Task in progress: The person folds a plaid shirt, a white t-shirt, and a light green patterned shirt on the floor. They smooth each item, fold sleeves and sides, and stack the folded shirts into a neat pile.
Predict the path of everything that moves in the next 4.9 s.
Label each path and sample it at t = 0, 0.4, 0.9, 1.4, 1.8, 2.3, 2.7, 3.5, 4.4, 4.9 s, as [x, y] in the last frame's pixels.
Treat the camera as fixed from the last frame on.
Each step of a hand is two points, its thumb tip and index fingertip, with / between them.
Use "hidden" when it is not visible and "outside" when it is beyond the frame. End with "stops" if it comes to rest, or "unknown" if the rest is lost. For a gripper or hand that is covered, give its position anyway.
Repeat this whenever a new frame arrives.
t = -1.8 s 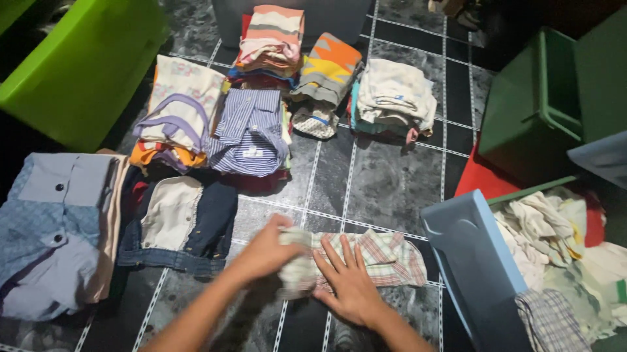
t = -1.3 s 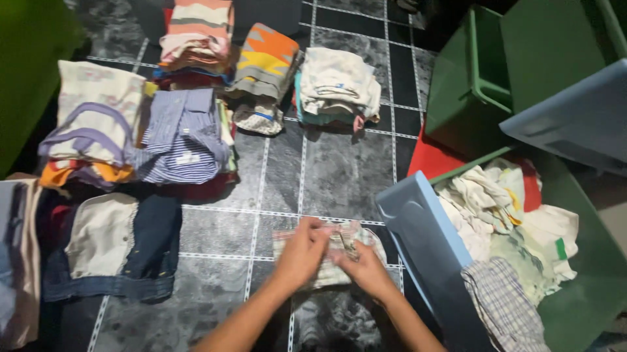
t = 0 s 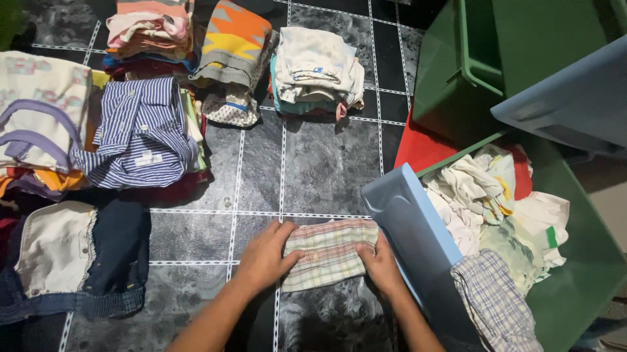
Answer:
pink and green plaid shirt: [329, 254] [328, 260] [349, 250] [324, 250] [338, 244] [335, 251] [341, 242] [277, 230] [127, 115] [130, 124]
purple and white checked shirt: [495, 303] [495, 303] [495, 303] [495, 303] [495, 303] [495, 303] [495, 303] [495, 303] [495, 303] [476, 279]
left hand: [303, 253]/[296, 225] [303, 253]/[290, 230] [324, 249]/[298, 202] [289, 238]/[306, 228] [295, 249]/[283, 237] [289, 246]/[291, 252] [315, 280]/[287, 261] [249, 239]/[229, 205] [150, 171]/[88, 118] [378, 269]/[392, 229]
right hand: [358, 244]/[364, 225] [352, 257]/[351, 229] [361, 243]/[361, 222] [340, 252]/[323, 242] [353, 247]/[339, 235] [349, 250]/[334, 236] [359, 247]/[346, 229] [283, 261]/[289, 207] [193, 187]/[202, 150] [465, 305]/[492, 269]

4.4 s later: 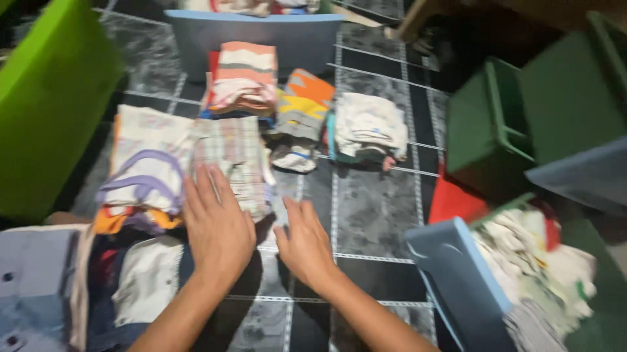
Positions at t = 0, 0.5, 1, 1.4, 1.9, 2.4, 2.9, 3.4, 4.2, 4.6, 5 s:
purple and white checked shirt: [534, 328] [525, 327] [488, 319] [387, 274] [379, 299] [367, 304] [368, 293] [389, 297] [325, 301] [325, 296] [319, 296]
left hand: [245, 213]/[211, 169] [436, 313]/[448, 276] [465, 322]/[431, 266] [361, 323]/[361, 285] [338, 309]/[303, 260] [363, 301]/[370, 275] [282, 264]/[297, 253] [297, 299]/[292, 258] [252, 325]/[255, 311] [257, 314]/[254, 284] [252, 292]/[254, 282]
right hand: [277, 228]/[286, 197] outside/[544, 319] [555, 322]/[520, 302] [436, 265]/[381, 260] [420, 266]/[384, 263] [383, 299]/[365, 277] [438, 283]/[417, 271] [482, 262]/[460, 243] [327, 285]/[312, 264] [317, 229]/[321, 213] [317, 290]/[316, 272]

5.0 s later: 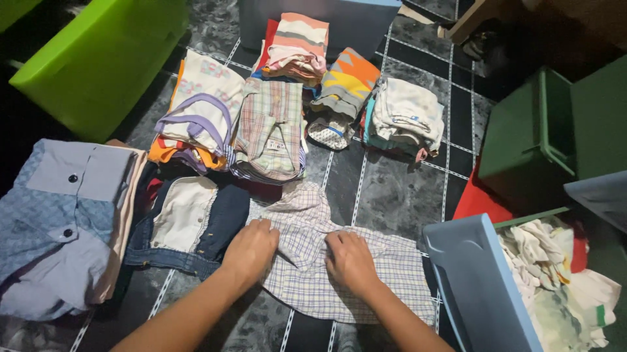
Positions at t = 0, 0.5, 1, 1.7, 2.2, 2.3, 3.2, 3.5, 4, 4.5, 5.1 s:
purple and white checked shirt: [328, 264] [345, 241] [394, 290] [360, 260] [354, 265] [351, 266] [334, 279] [336, 285] [348, 285] stops
left hand: [268, 246]/[271, 238] [300, 251]/[289, 221] [339, 274]/[338, 259] [260, 281]/[270, 267] [307, 292]/[317, 267] [286, 310]/[292, 303] [272, 242]/[275, 230] [266, 264]/[259, 252] [276, 213]/[277, 210] [312, 274]/[315, 270] [330, 301]/[343, 272]
right hand: [327, 259]/[330, 242] [395, 257]/[378, 245] [467, 252]/[437, 237] [387, 331]/[379, 316] [364, 340]/[347, 327] [356, 351]/[348, 325] [367, 318]/[372, 311] [387, 278]/[403, 252] [396, 323]/[405, 320] [371, 273]/[377, 271] [365, 273]/[369, 270]

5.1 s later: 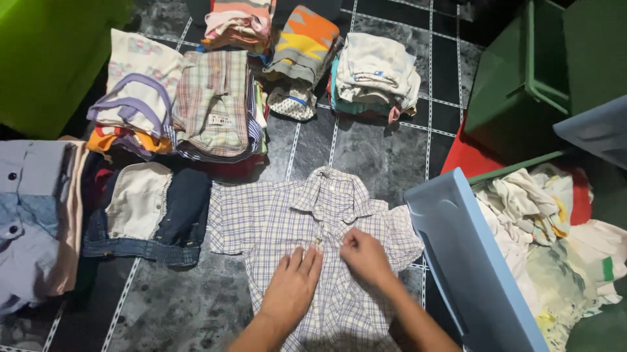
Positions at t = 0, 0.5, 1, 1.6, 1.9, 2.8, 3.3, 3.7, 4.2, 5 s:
purple and white checked shirt: [323, 264] [326, 263] [326, 262] [323, 260] [322, 257] [328, 256] [326, 257] [328, 258] [331, 257] [334, 257]
left hand: [304, 280]/[316, 249] [313, 282]/[317, 253] [330, 286]/[318, 253] [363, 254]/[358, 237] [347, 246]/[350, 243] [315, 248]/[316, 242] [323, 241]/[320, 238] [334, 240]/[334, 240] [337, 237]/[339, 237] [334, 233]/[340, 244]
right hand: [344, 248]/[348, 245] [333, 250]/[343, 248] [355, 215]/[367, 225] [380, 201]/[380, 209] [377, 219]/[373, 223] [352, 243]/[356, 244] [339, 243]/[342, 244] [341, 241]/[341, 242] [347, 239]/[346, 239] [345, 241]/[347, 242]

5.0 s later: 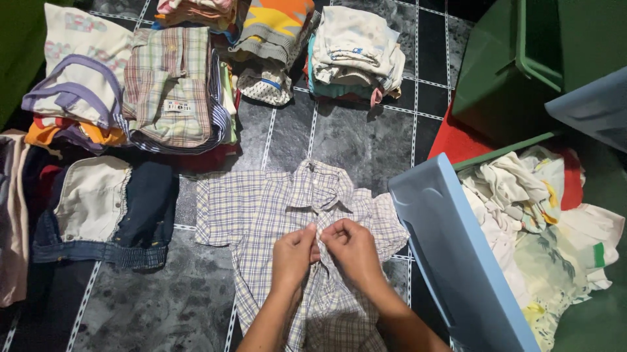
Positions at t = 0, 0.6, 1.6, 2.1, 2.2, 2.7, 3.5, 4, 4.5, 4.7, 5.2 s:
purple and white checked shirt: [313, 252] [312, 249] [313, 250] [315, 252] [316, 251] [315, 241] [317, 224] [321, 228] stops
left hand: [313, 227]/[320, 238] [318, 232]/[320, 239] [321, 230]/[320, 233] [324, 229]/[319, 230] [326, 229]/[320, 232] [311, 197]/[310, 197] [285, 279]/[293, 271] [307, 255]/[319, 236] [324, 250]/[320, 242] [323, 249]/[319, 242] [312, 255]/[318, 245]
right hand: [324, 236]/[327, 236] [326, 236]/[329, 237] [327, 236]/[333, 233] [330, 234]/[334, 229] [332, 236]/[337, 233] [326, 229]/[334, 209] [341, 223]/[347, 217] [342, 213]/[356, 207] [361, 222]/[362, 220] [374, 228]/[373, 228] [358, 245]/[368, 247]

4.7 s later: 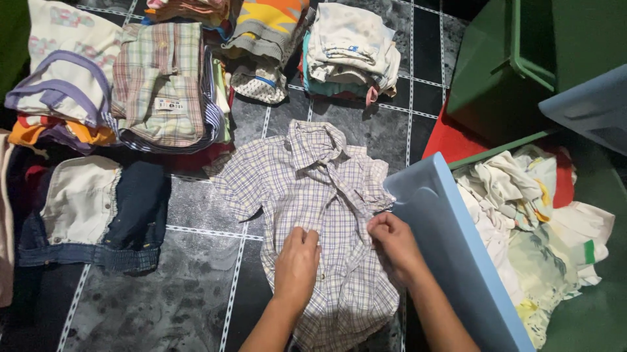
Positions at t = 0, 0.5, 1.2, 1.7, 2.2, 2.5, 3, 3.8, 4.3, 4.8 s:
left hand: [319, 248]/[314, 241] [307, 255]/[313, 245] [309, 252]/[314, 246] [352, 247]/[351, 249] [353, 244]/[356, 246] [345, 237]/[345, 238] [316, 248]/[315, 241] [323, 250]/[320, 245] [328, 248]/[322, 246] [336, 250]/[331, 251]
right hand: [369, 227]/[369, 227] [354, 244]/[363, 246] [361, 239]/[361, 241] [360, 241]/[358, 243] [366, 243]/[362, 242] [355, 247]/[361, 246] [339, 246]/[344, 241] [330, 250]/[336, 247] [334, 248]/[345, 249] [340, 245]/[349, 239]

